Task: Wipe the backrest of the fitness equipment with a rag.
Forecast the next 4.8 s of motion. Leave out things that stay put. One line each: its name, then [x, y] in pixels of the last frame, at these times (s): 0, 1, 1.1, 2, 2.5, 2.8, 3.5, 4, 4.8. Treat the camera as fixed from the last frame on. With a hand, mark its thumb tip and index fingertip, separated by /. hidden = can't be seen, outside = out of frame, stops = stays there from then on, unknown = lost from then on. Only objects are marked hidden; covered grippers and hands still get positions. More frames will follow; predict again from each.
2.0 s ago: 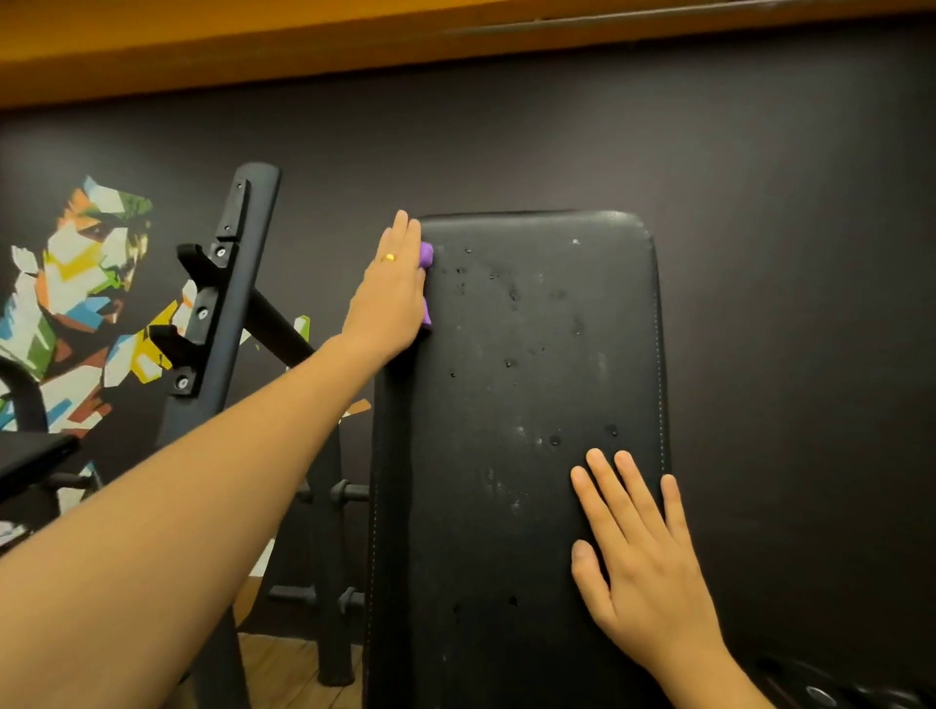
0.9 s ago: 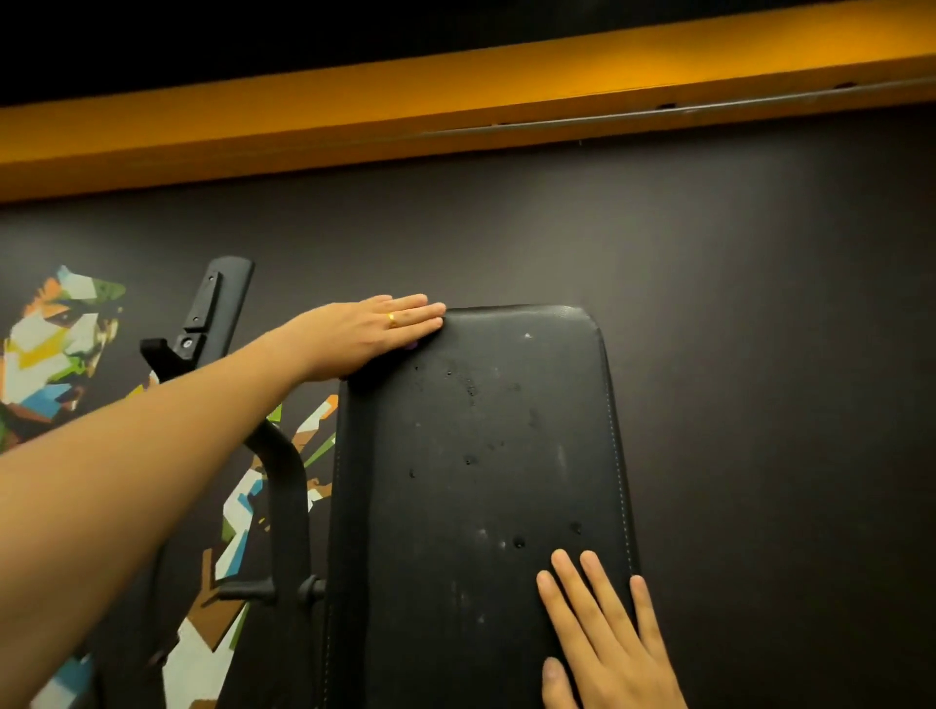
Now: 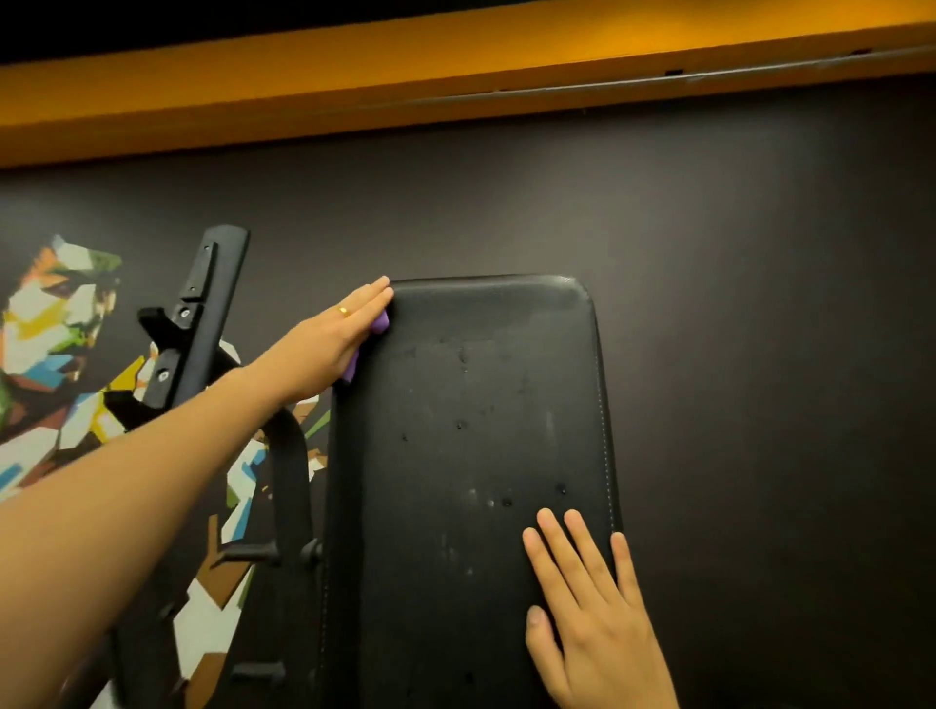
purple and black rag: [369, 335] [378, 363] [382, 340] [379, 391] [381, 406] [375, 506] [374, 532] outside outside
left hand: [359, 336]/[389, 290] [367, 360]/[362, 315] [369, 343]/[367, 304] [363, 406]/[359, 352] [364, 417]/[359, 363] [365, 526]/[356, 458] [365, 543]/[347, 481] outside/[358, 683] outside

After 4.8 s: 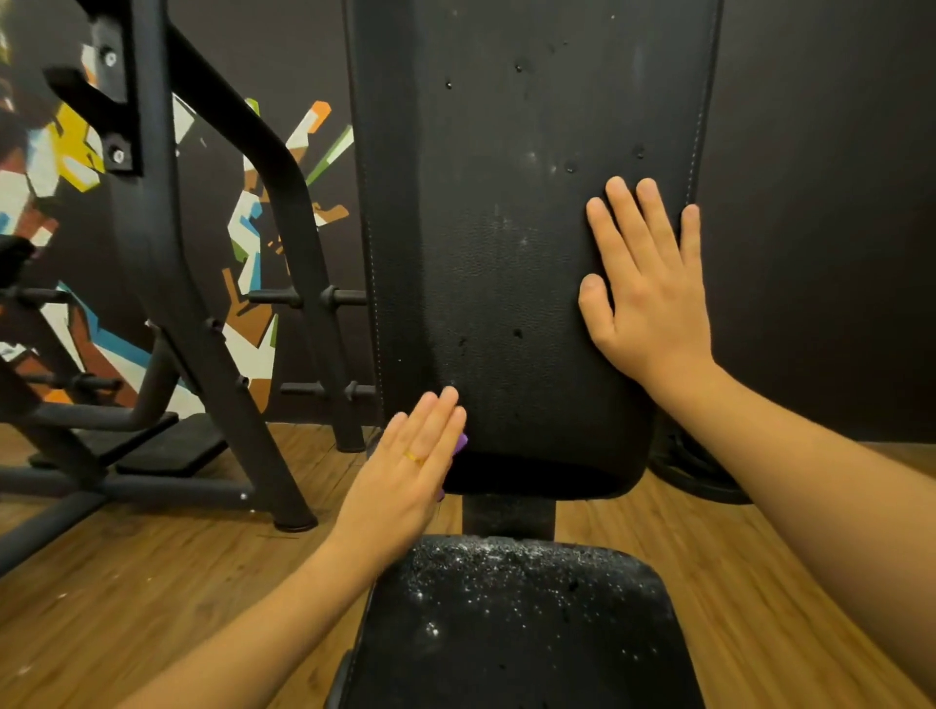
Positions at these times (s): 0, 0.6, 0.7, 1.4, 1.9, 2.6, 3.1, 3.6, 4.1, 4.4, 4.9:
purple and black rag: [455, 450] [589, 444] [591, 443] [424, 363] [418, 248] [411, 60] [424, 69] [450, 361] [442, 446] [476, 451] [485, 394]
left hand: [427, 467]/[455, 406] [632, 510]/[694, 484] [628, 502]/[692, 479] [409, 355]/[409, 284] [402, 238]/[386, 153] [386, 59]/outside [397, 51]/outside [429, 360]/[425, 286] [492, 448]/[514, 385] [528, 470]/[570, 423] [446, 408]/[470, 350]

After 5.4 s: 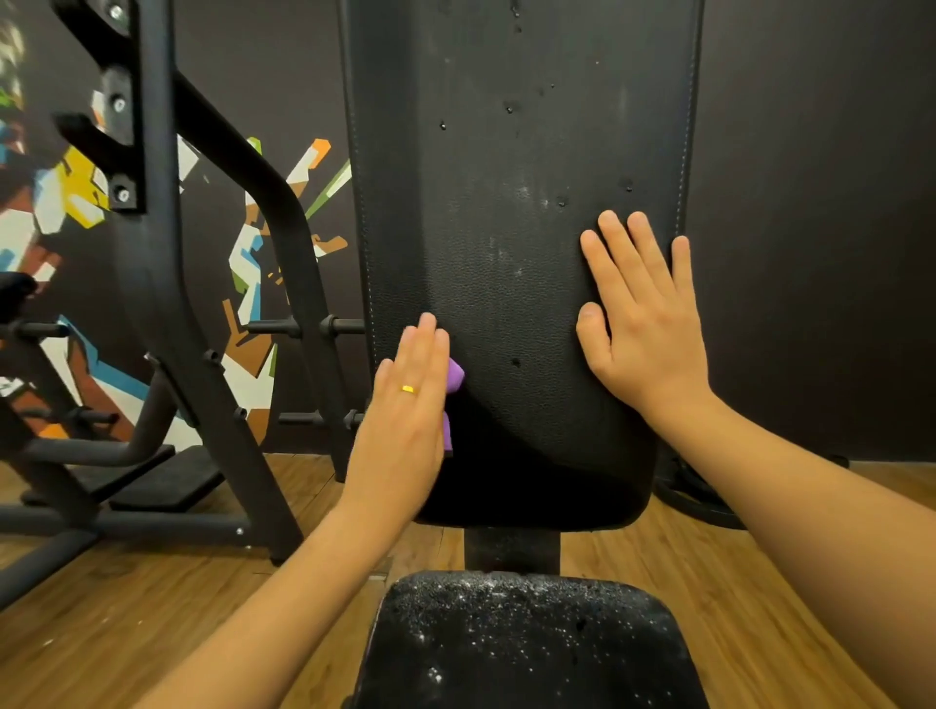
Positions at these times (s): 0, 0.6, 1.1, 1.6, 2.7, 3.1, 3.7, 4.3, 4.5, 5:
purple and black rag: [449, 398] [440, 407] [438, 408] [425, 414] [492, 473] [511, 483] [598, 449] [617, 361] [627, 173] [628, 162]
left hand: [426, 409]/[441, 339] [438, 417]/[411, 350] [443, 427]/[411, 354] [393, 444]/[401, 387] [415, 445]/[403, 385] [446, 441]/[408, 384] [445, 430]/[403, 378] [450, 430]/[408, 381] [450, 426]/[412, 378] [432, 407]/[398, 351]
right hand: [595, 297]/[601, 228] [572, 331]/[576, 259] [486, 433]/[450, 380] [429, 434]/[435, 364] [551, 502]/[495, 445] [517, 521]/[521, 450] [613, 471]/[615, 418] [617, 378]/[644, 319] [628, 195]/[665, 123] [634, 182]/[658, 106]

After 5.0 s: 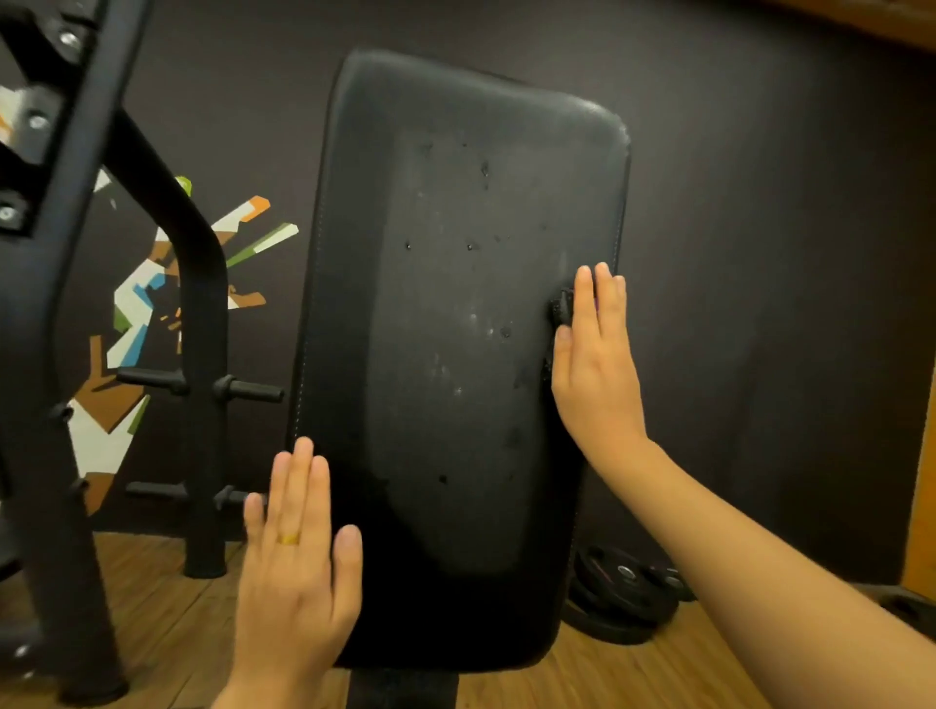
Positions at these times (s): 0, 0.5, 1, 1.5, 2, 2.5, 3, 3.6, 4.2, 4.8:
purple and black rag: [563, 310] [575, 284] [590, 150] [581, 129] [550, 442] [528, 434] [468, 559] [549, 500] [536, 271] [544, 214]
left hand: [348, 522]/[320, 453] [357, 420]/[337, 361] [356, 419]/[335, 359] [356, 420]/[339, 358] [355, 418]/[336, 356] [351, 418]/[331, 354] [351, 419]/[331, 355] [351, 418]/[331, 354] [358, 421]/[336, 357] [356, 421]/[335, 362]
right hand: [567, 327]/[590, 273] [575, 305]/[601, 253] [593, 173]/[617, 130] [597, 139]/[615, 92] [523, 476]/[554, 421] [528, 466]/[549, 412] [450, 604]/[433, 536] [544, 540]/[537, 473] [551, 287]/[560, 233] [563, 235]/[572, 178]

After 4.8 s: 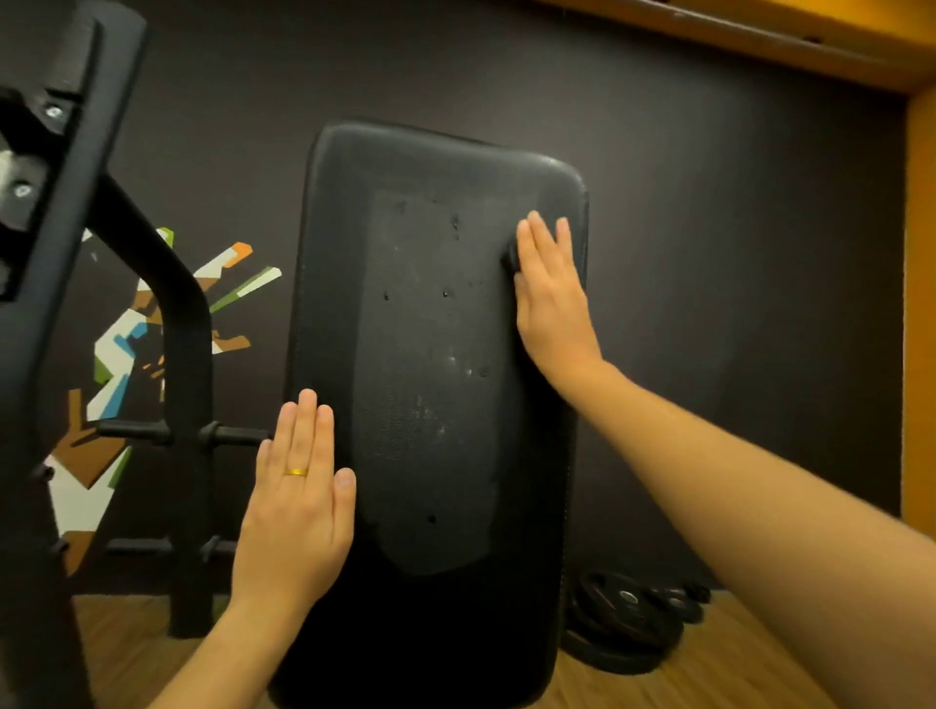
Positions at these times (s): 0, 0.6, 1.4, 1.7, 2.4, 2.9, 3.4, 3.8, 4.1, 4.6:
purple and black rag: [512, 259] [503, 366] [484, 239] [501, 401] [430, 248] [459, 229] [487, 209] [370, 193] [469, 211] [392, 248]
right hand: [531, 277]/[535, 226] [511, 393]/[515, 339] [490, 261]/[500, 214] [468, 421]/[461, 370] [437, 271]/[444, 228] [358, 243]/[332, 191] [466, 209]/[500, 169] [339, 239]/[352, 192] [492, 227]/[489, 197] [381, 290]/[368, 263]

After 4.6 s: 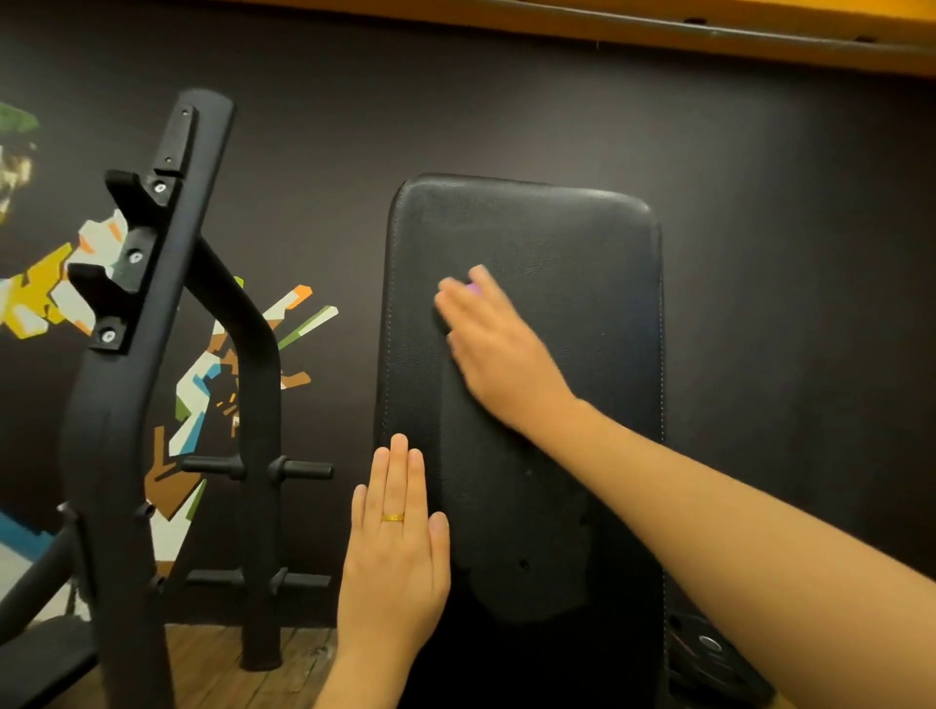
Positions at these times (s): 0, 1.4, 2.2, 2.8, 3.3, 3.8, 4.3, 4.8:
purple and black rag: [471, 294] [551, 551] [453, 333] [595, 451] [456, 366] [518, 484] [483, 424] [541, 546]
left hand: [433, 514]/[408, 451] [431, 513]/[407, 452] [432, 513]/[408, 451] [431, 512]/[409, 451] [430, 512]/[408, 451] [428, 512]/[405, 450] [428, 513]/[408, 451] [433, 554]/[411, 487]
right hand: [462, 334]/[448, 309] [549, 625]/[520, 565] [460, 375]/[434, 331] [593, 489]/[576, 436] [463, 405]/[435, 353] [532, 528]/[493, 476] [489, 465]/[458, 414] [546, 597]/[517, 537]

